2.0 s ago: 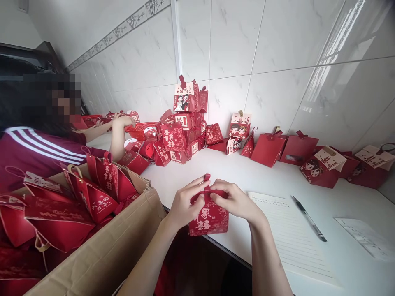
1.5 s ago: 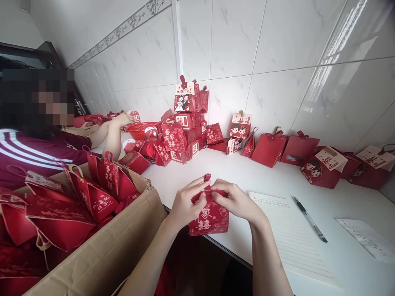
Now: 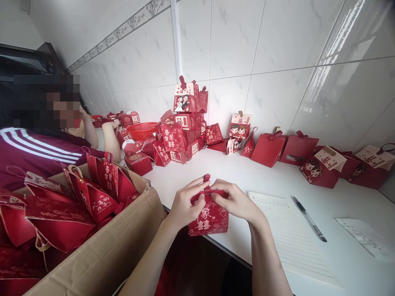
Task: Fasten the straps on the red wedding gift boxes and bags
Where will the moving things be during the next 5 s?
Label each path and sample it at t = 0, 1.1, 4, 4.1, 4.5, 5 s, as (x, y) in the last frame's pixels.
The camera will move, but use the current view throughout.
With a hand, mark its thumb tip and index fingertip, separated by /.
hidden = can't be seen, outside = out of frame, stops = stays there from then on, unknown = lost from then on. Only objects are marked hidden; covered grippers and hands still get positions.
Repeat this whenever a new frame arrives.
red gift bag with calligraphy and floral print: (209, 214) (208, 214) (204, 207) (177, 206) (210, 200) (224, 208)
left hand: (202, 194)/(213, 181) (201, 193)/(211, 181) (219, 243)/(160, 195) (199, 250)/(140, 193) (185, 213)/(190, 195) (220, 243)/(215, 218)

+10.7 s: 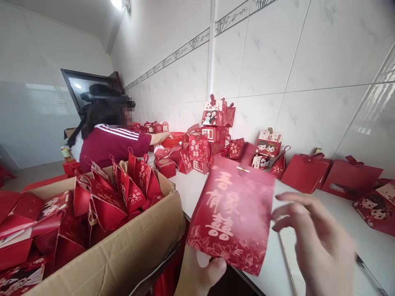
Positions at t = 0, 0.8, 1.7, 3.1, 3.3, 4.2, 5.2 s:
red gift bag with calligraphy and floral print: hidden (238, 225) (202, 212) (222, 208) (235, 222) (240, 229) (231, 217)

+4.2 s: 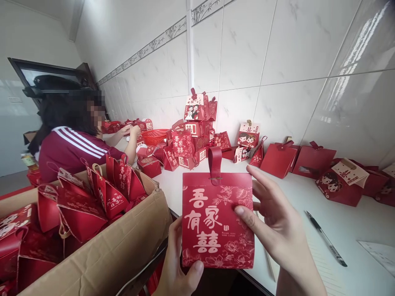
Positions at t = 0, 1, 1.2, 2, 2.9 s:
red gift bag with calligraphy and floral print: (217, 220) (210, 209) (217, 213) (214, 212) (163, 240)
left hand: (201, 250)/(186, 220) (196, 202)/(216, 220) (200, 206)/(215, 216) (204, 229)/(188, 199) (133, 247)/(147, 232)
right hand: (237, 204)/(246, 168) (254, 180)/(234, 173) (257, 184)/(231, 183) (232, 221)/(228, 208) (183, 214)/(174, 212)

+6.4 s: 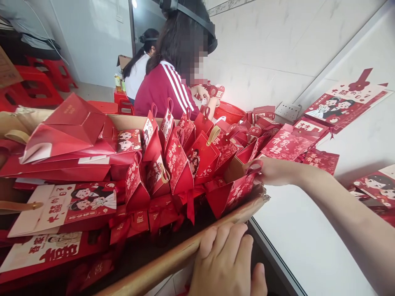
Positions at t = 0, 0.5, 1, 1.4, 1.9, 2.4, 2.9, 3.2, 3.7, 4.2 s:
red gift bag with calligraphy and floral print: (233, 189) (225, 196) (218, 202) (213, 207) (236, 189) hidden hidden hidden hidden hidden
left hand: (267, 260)/(254, 241) (260, 247)/(248, 224) (253, 248)/(248, 224) (250, 244)/(242, 222) (250, 231)/(242, 209) outside outside (394, 288)/(384, 286) (385, 294)/(369, 284) outside/(374, 290)

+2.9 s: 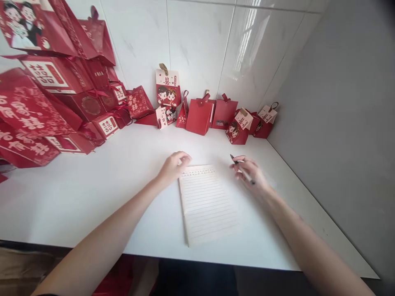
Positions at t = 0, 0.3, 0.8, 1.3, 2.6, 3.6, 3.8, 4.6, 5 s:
black and clear pen: (243, 169) (241, 158) (228, 184) (229, 178) (180, 162) (165, 160) (169, 154) (142, 147) (142, 147)
red cartoon couple gift box with cream flap: (239, 127) (239, 127) (239, 127) (239, 127) (239, 127) (239, 127) (239, 127) (235, 128) (233, 139)
left hand: (190, 158)/(194, 163) (184, 165)/(185, 167) (186, 172)/(184, 172) (186, 174)/(186, 173) (190, 178)/(189, 178) (190, 180)/(189, 177) (190, 180)/(189, 177) (175, 163)/(184, 167) (160, 157)/(171, 158)
right hand: (237, 165)/(231, 163) (229, 160)/(234, 169) (212, 187)/(225, 193) (208, 186)/(214, 194) (190, 176)/(198, 179) (194, 168)/(203, 175) (204, 158)/(211, 165) (238, 124)/(238, 122) (247, 124)/(246, 128)

